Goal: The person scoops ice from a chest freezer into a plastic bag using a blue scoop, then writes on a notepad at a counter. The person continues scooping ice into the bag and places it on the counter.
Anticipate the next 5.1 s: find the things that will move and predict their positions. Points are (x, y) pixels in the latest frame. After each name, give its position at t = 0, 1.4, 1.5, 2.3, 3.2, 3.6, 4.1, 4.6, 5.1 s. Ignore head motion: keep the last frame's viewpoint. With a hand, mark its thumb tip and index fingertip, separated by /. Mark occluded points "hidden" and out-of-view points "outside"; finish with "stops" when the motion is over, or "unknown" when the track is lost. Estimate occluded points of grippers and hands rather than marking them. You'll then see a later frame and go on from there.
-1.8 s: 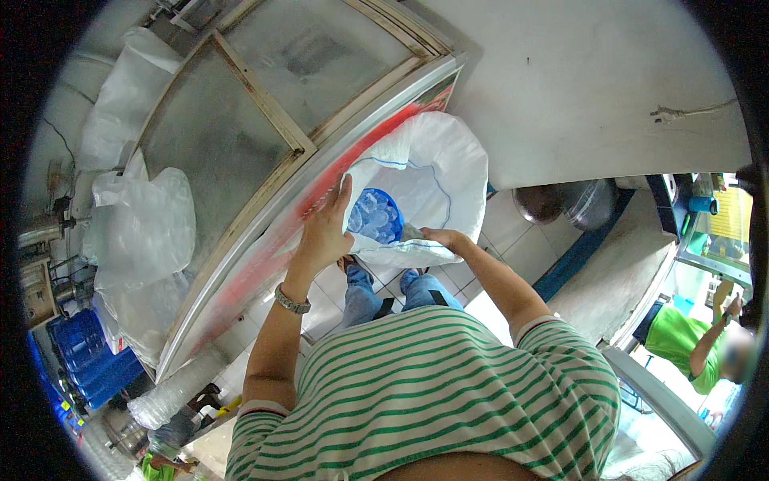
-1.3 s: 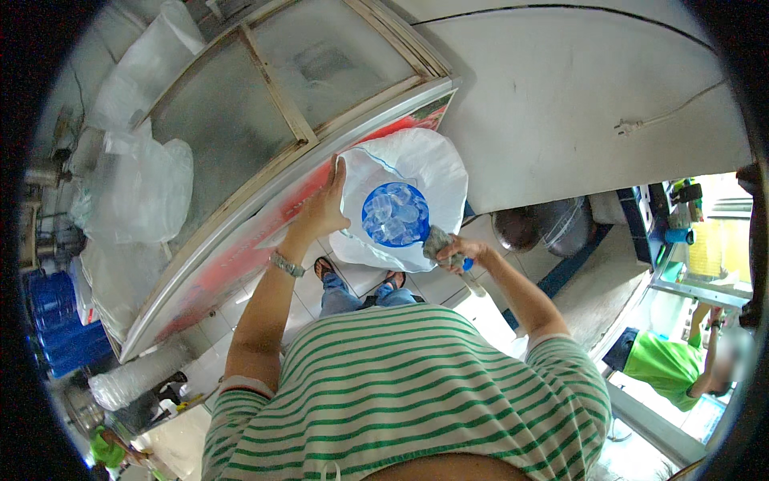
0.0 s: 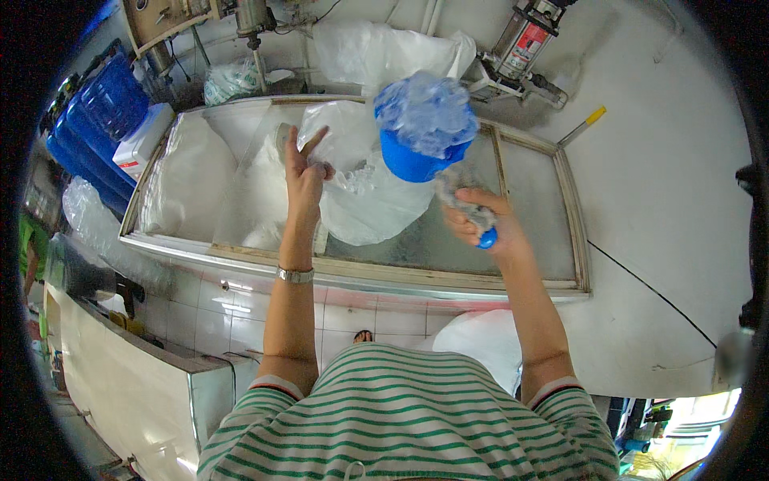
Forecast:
blue scoop with wrapped handle: (427, 142) (467, 162) (466, 162) (473, 154) stops
translucent plastic bag of ice: (370, 192) (370, 192) (370, 192) (369, 171) (361, 207) (380, 219) (374, 229) (377, 222) (384, 223)
left hand: (320, 168)/(301, 126) (298, 209)/(282, 206) (299, 209)/(282, 208) (290, 79)/(306, 95) (332, 121)/(322, 156) (392, 176)/(389, 179) (370, 179)/(366, 187) (350, 157)/(347, 158) (330, 131)/(329, 136)
right hand: (465, 189)/(450, 201) (484, 172)/(462, 185) (486, 173)/(461, 186) (471, 95)/(473, 81) (392, 140)/(400, 160) (385, 130)/(384, 137) (377, 179)/(379, 160) (415, 209)/(414, 212) (424, 148)/(424, 150)

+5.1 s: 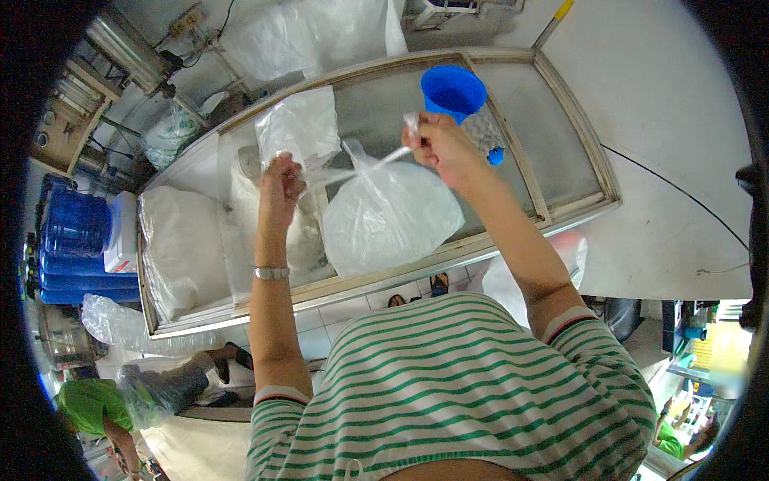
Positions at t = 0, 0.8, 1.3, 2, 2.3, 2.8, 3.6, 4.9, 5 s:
translucent plastic bag of ice: (390, 216) (395, 236) (394, 240) (385, 236) (388, 233) (384, 233) (381, 235) (189, 236) (150, 251)
white woven sack with blue stripe: (184, 250) (184, 250) (184, 250) (184, 250) (184, 250) (184, 250) (184, 250) (168, 258) (157, 265)
left hand: (287, 150)/(289, 156) (374, 243)/(374, 215) (367, 220)/(377, 201) (358, 213)/(356, 211) (368, 225)/(359, 219) (375, 235)/(376, 228) (355, 256)/(354, 255) (165, 257)/(165, 262) (200, 256)/(198, 256)
right hand: (402, 130)/(403, 134) (413, 213)/(413, 203) (378, 222)/(381, 216) (365, 214)/(374, 210) (371, 215)/(381, 218) (362, 220)/(377, 218) (360, 212)/(362, 198) (160, 135)/(165, 128) (112, 167)/(116, 158)

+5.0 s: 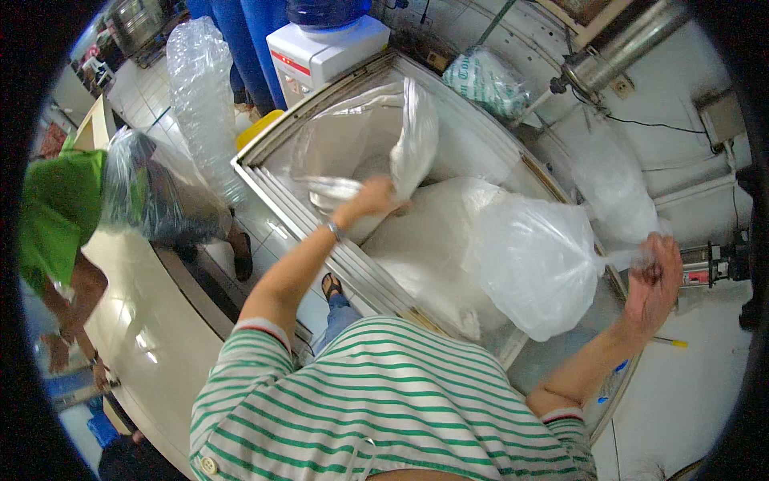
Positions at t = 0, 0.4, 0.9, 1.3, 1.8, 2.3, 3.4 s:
translucent plastic bag of ice: (537, 265) (332, 91) (353, 129) (365, 163) (353, 191) hidden hidden
white woven sack with blue stripe: (364, 147) (316, 188) (362, 153) (368, 150) (371, 142) (368, 144) (386, 136)
left hand: (407, 207)/(390, 191) (316, 157)/(315, 141) (303, 169)/(312, 143) (310, 173)/(319, 139) (307, 170)/(316, 131) (302, 174)/(308, 141) (369, 146)/(368, 118)
right hand: (657, 241)/(661, 243) (453, 21)/(467, 36) (381, 103)/(390, 108) (370, 157)/(373, 164) (357, 182)/(358, 186) (369, 154)/(372, 148) (448, 110)/(458, 98)

